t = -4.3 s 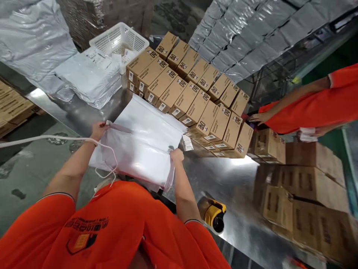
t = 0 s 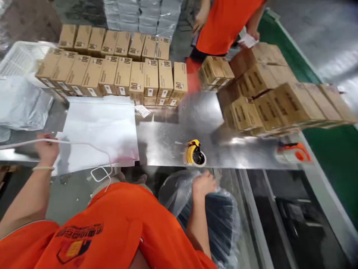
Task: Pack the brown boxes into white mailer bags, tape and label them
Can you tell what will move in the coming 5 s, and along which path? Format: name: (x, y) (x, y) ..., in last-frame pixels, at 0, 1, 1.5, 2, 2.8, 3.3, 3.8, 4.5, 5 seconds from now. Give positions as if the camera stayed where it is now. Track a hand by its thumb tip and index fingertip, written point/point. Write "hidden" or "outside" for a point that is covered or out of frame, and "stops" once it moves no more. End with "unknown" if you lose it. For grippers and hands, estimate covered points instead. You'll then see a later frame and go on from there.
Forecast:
white mailer bag with a box inside: (92, 152) (104, 148) (93, 154) (125, 120) (165, 132) (156, 137) stops
left hand: (61, 129)/(59, 130) (66, 137)/(62, 137) unknown
right hand: (200, 173)/(199, 169) (133, 123)/(137, 124) (66, 146)/(76, 145) (139, 108)/(144, 121) (184, 132)/(186, 132) (171, 126)/(167, 132) (166, 124)/(166, 135) (162, 135)/(162, 143) (165, 138)/(168, 133)

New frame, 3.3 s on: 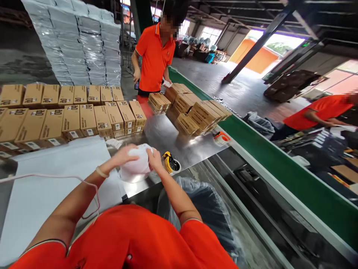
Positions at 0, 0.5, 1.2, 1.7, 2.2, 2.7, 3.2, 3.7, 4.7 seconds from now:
left hand: (137, 155)/(136, 146) (142, 159)/(141, 156) (142, 166)/(138, 158) (140, 160)/(137, 163) (140, 159)/(137, 162) (140, 160)/(138, 147) (138, 157)/(138, 153) (143, 153)/(147, 150) (145, 157)/(146, 154)
right hand: (146, 148)/(145, 154) (142, 148)/(145, 157) (141, 158)/(143, 165) (145, 159)/(146, 155) (141, 160)/(143, 163) (142, 160)/(144, 165) (140, 160)/(142, 151) (143, 157)/(144, 154) (168, 169)/(171, 168)

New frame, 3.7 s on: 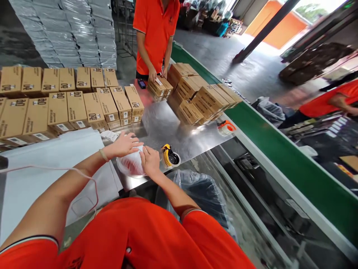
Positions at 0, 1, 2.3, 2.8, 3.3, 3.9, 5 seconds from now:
white mailer bag with a box inside: (131, 160) (135, 156) hidden (126, 162) (126, 162) (143, 159) (144, 166)
yellow tape dispenser: (171, 156) (170, 155) (154, 158) (156, 160) (152, 159) (170, 183) (149, 164)
right hand: (139, 153)/(140, 150) (167, 164)/(170, 162) (161, 168)/(157, 166) (163, 169)/(163, 169) (159, 164)/(160, 166) (177, 187)/(178, 191) (154, 167)/(156, 172)

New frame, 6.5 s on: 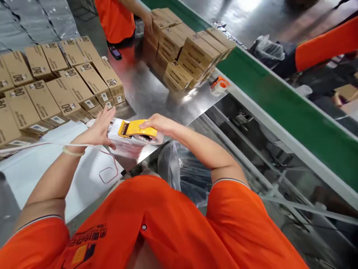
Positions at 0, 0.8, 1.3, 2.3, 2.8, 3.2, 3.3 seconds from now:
white mailer bag with a box inside: (131, 137) (99, 143) (117, 140) (137, 144) (142, 138) (137, 146) (134, 147)
yellow tape dispenser: (138, 131) (139, 145) (146, 151) (169, 144) (179, 142) (181, 128) (180, 131)
left hand: (117, 147)/(116, 114) (82, 154)/(77, 134) (105, 137)/(98, 122) (139, 155)/(149, 144) (138, 149)/(140, 130) (141, 136)/(138, 131) (140, 134)/(136, 132)
right hand: (136, 129)/(142, 134) (145, 146)/(147, 147) (150, 152)/(153, 155) unknown

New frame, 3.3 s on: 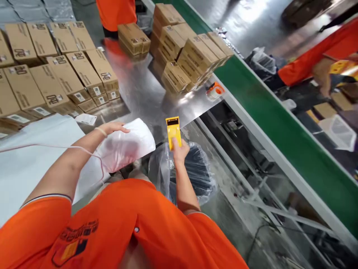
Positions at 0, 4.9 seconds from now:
white mailer bag with a box inside: (124, 146) (125, 127)
yellow tape dispenser: (173, 132) (170, 139)
left hand: (132, 132)/(129, 130) (123, 121)/(120, 112)
right hand: (173, 135)/(173, 143) (169, 143)/(170, 148)

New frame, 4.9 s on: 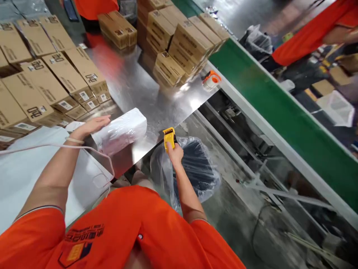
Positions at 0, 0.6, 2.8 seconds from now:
white mailer bag with a box inside: (120, 132) (117, 130) (125, 143)
yellow tape dispenser: (169, 138) (162, 124) (162, 124)
left hand: (117, 127)/(113, 116) (118, 132)/(116, 114) (103, 137)/(105, 141)
right hand: (168, 143)/(171, 147) (123, 120)/(132, 107) unknown

